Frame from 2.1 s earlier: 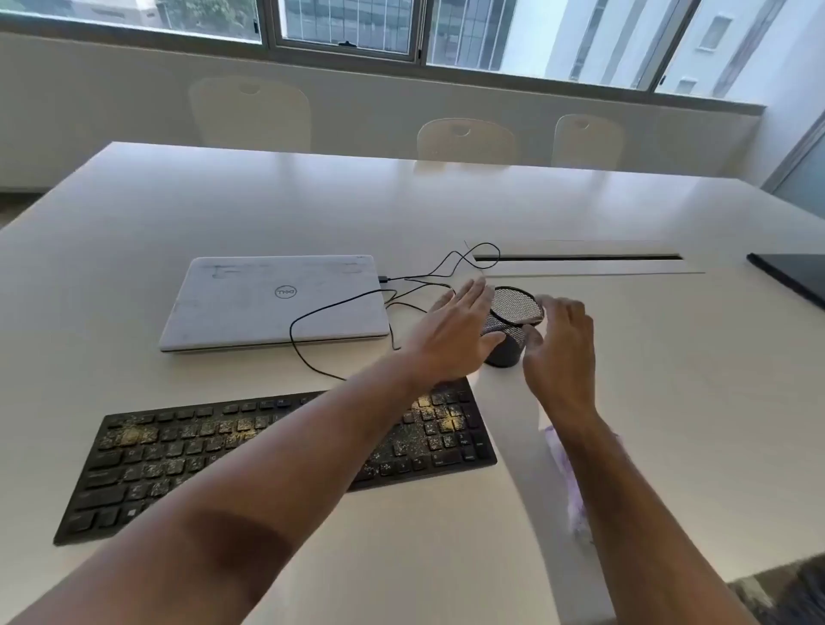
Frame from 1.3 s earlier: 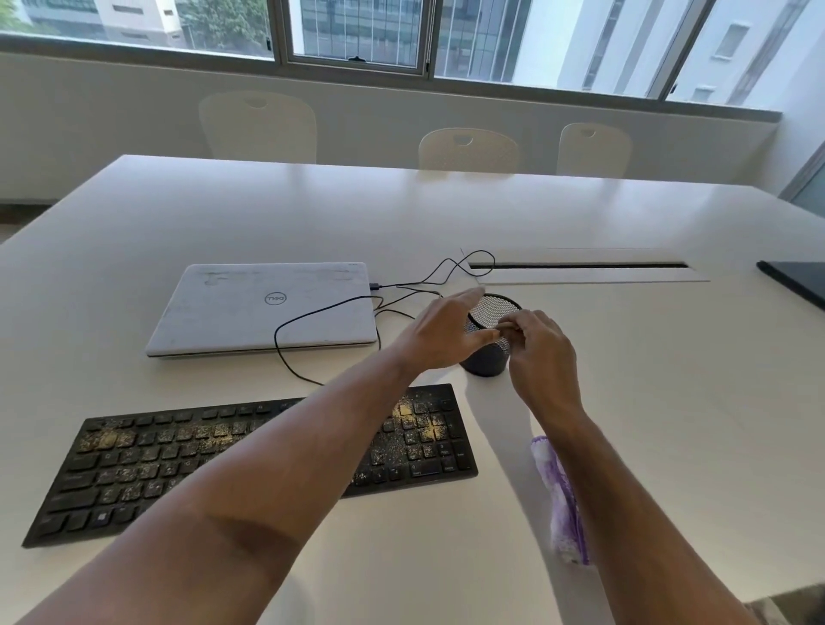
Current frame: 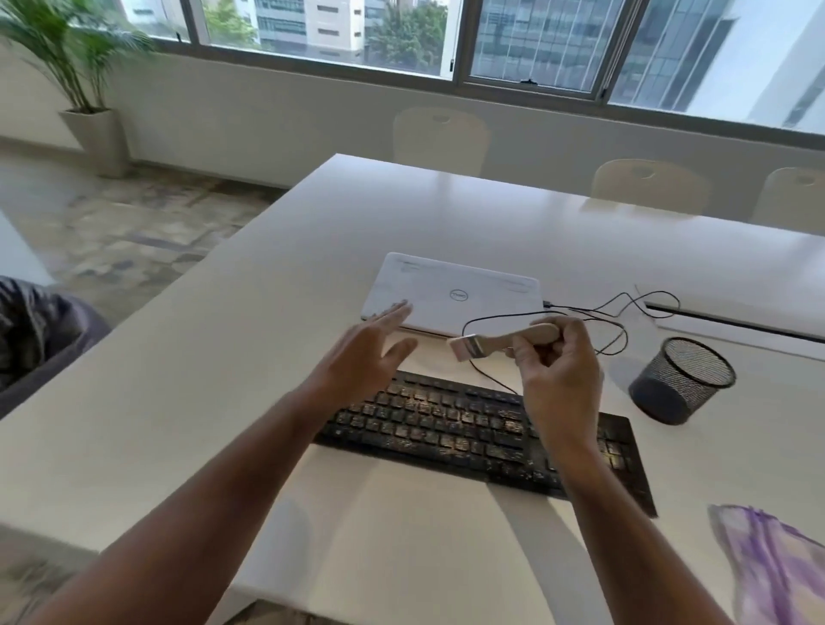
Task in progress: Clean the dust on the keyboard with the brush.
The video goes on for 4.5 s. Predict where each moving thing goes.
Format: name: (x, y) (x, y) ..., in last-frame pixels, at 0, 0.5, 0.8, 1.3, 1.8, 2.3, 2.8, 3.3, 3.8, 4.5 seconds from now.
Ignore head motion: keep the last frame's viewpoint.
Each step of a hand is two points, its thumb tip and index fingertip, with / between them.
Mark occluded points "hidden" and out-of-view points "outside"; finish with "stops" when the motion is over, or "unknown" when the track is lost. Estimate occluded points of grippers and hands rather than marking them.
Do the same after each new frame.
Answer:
small wooden-handled brush: (500, 341) (392, 345) (347, 318) (336, 325) (343, 316) (329, 320) (325, 335) (328, 331) stops
left hand: (415, 342)/(407, 298) (298, 359)/(311, 329) (297, 370)/(313, 345) (293, 372)/(311, 341) (291, 367)/(305, 334) (294, 367)/(307, 336) (289, 368)/(306, 335) (292, 368)/(307, 336) (302, 367)/(300, 333) (301, 369)/(302, 336)
right hand: (515, 339)/(533, 332) (407, 338)/(403, 333) (354, 312)/(356, 302) (339, 310)/(338, 304) (349, 295)/(346, 285) (321, 307)/(329, 304) (314, 318)/(325, 320) (316, 314)/(330, 316) (339, 309)/(334, 316) (338, 318)/(331, 326)

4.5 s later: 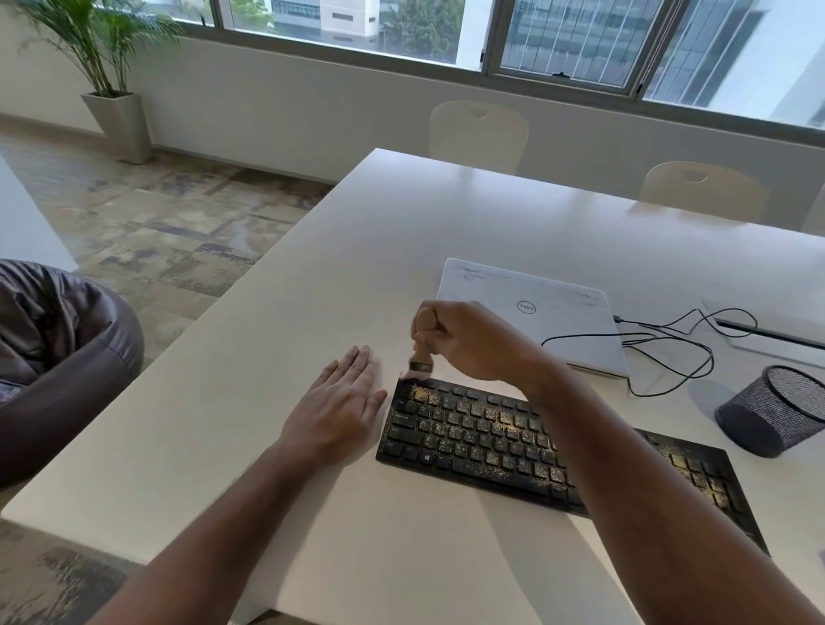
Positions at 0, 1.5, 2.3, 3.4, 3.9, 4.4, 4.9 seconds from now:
small wooden-handled brush: (421, 347) (426, 350) (434, 353) (435, 364) (436, 354) (438, 374) (418, 348)
right hand: (427, 337)/(425, 347) (424, 333)/(433, 344) (431, 337)/(444, 350) (439, 348)/(441, 366) (444, 338)/(440, 354) (448, 356)/(442, 378) (424, 333)/(420, 350)

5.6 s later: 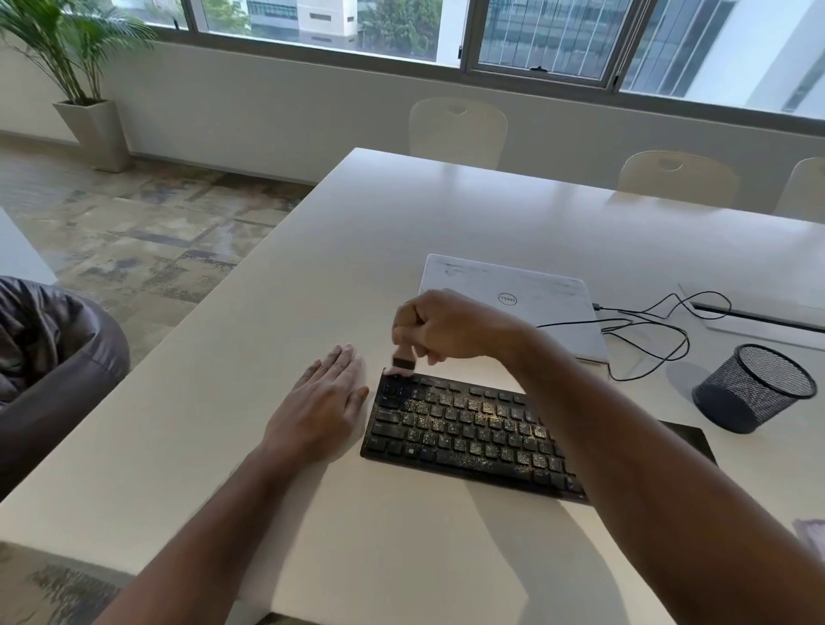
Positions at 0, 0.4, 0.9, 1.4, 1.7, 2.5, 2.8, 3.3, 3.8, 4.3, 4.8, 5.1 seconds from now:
small wooden-handled brush: (405, 345) (395, 346) (399, 347) (398, 347) (421, 352) (392, 351) (398, 341) (395, 355) (396, 350) (398, 338) (394, 341) (387, 335)
right hand: (402, 331)/(411, 343) (394, 337)/(403, 353) (397, 336)/(412, 348) (396, 338)/(416, 354) (409, 334)/(429, 346) (390, 333)/(396, 356) (397, 324)/(401, 350) (385, 338)/(398, 351) (391, 345)/(415, 358) (394, 325)/(415, 336) (385, 327)/(409, 336) (386, 324)/(403, 334)

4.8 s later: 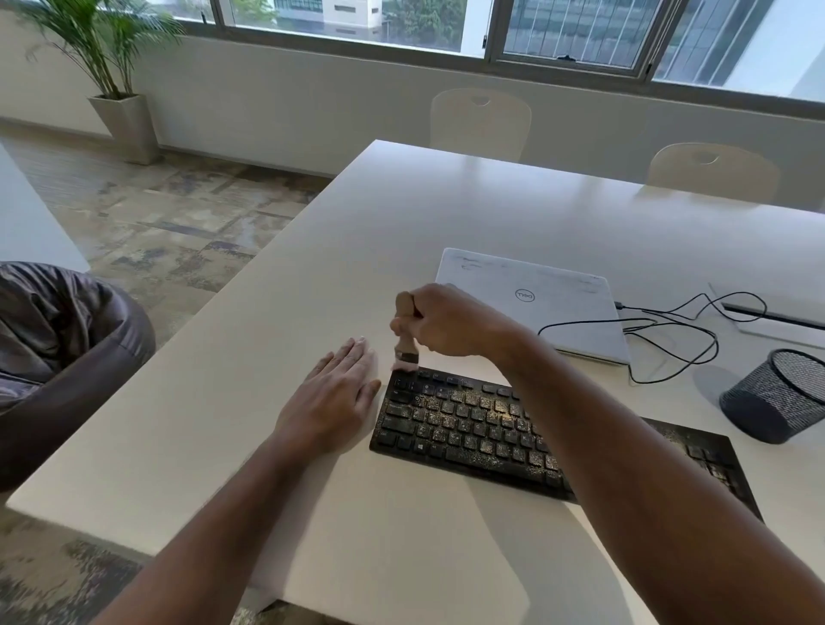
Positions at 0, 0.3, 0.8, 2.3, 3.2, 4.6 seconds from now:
right hand: (397, 321)/(421, 331) (399, 318)/(415, 329) (405, 317)/(415, 327) (407, 313)/(416, 326) (380, 323)/(399, 345) (372, 318)/(399, 326)

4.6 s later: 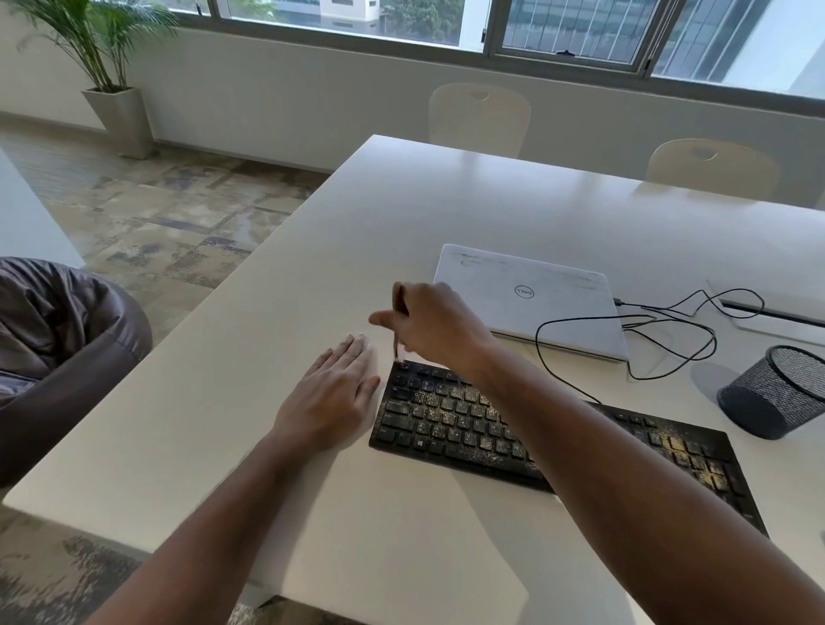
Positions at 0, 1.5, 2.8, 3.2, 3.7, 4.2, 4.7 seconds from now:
small wooden-handled brush: (396, 327) (392, 331) (399, 318) (401, 320) (401, 328) (393, 355) (405, 331)
right hand: (371, 315)/(399, 323) (369, 313)/(392, 332) (375, 301)/(400, 316) (378, 306)/(402, 321) (377, 313)/(402, 326) (370, 330)/(393, 353) (406, 316)/(419, 328)

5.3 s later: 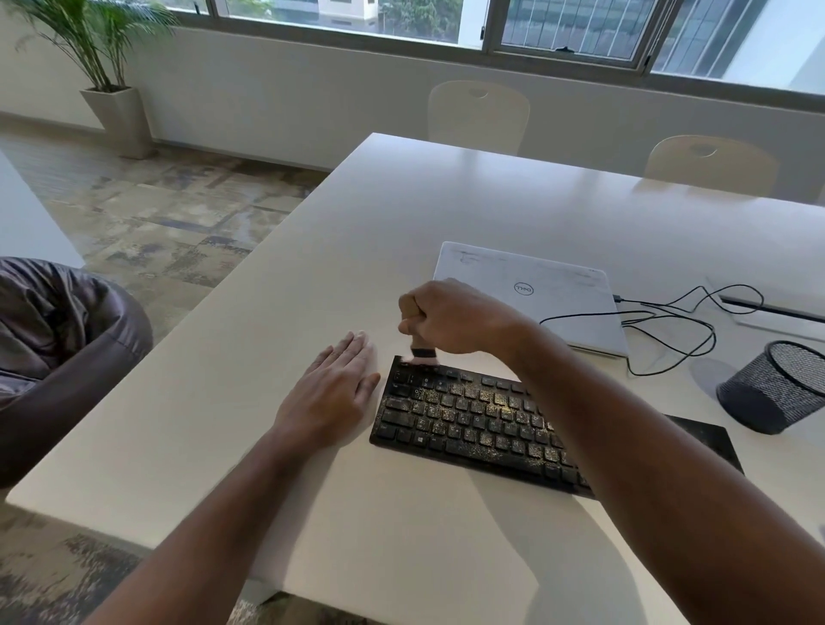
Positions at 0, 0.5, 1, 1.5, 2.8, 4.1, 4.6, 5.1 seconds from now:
small wooden-handled brush: (419, 335) (426, 346) (425, 330) (426, 331) (453, 343) (471, 342) (504, 350) (445, 333)
right hand: (409, 322)/(427, 330) (411, 331)/(432, 339) (419, 314)/(431, 328) (425, 308)/(434, 329) (441, 330)/(453, 341) (462, 335)/(476, 344) (485, 333)/(502, 342) (446, 315)/(450, 334)

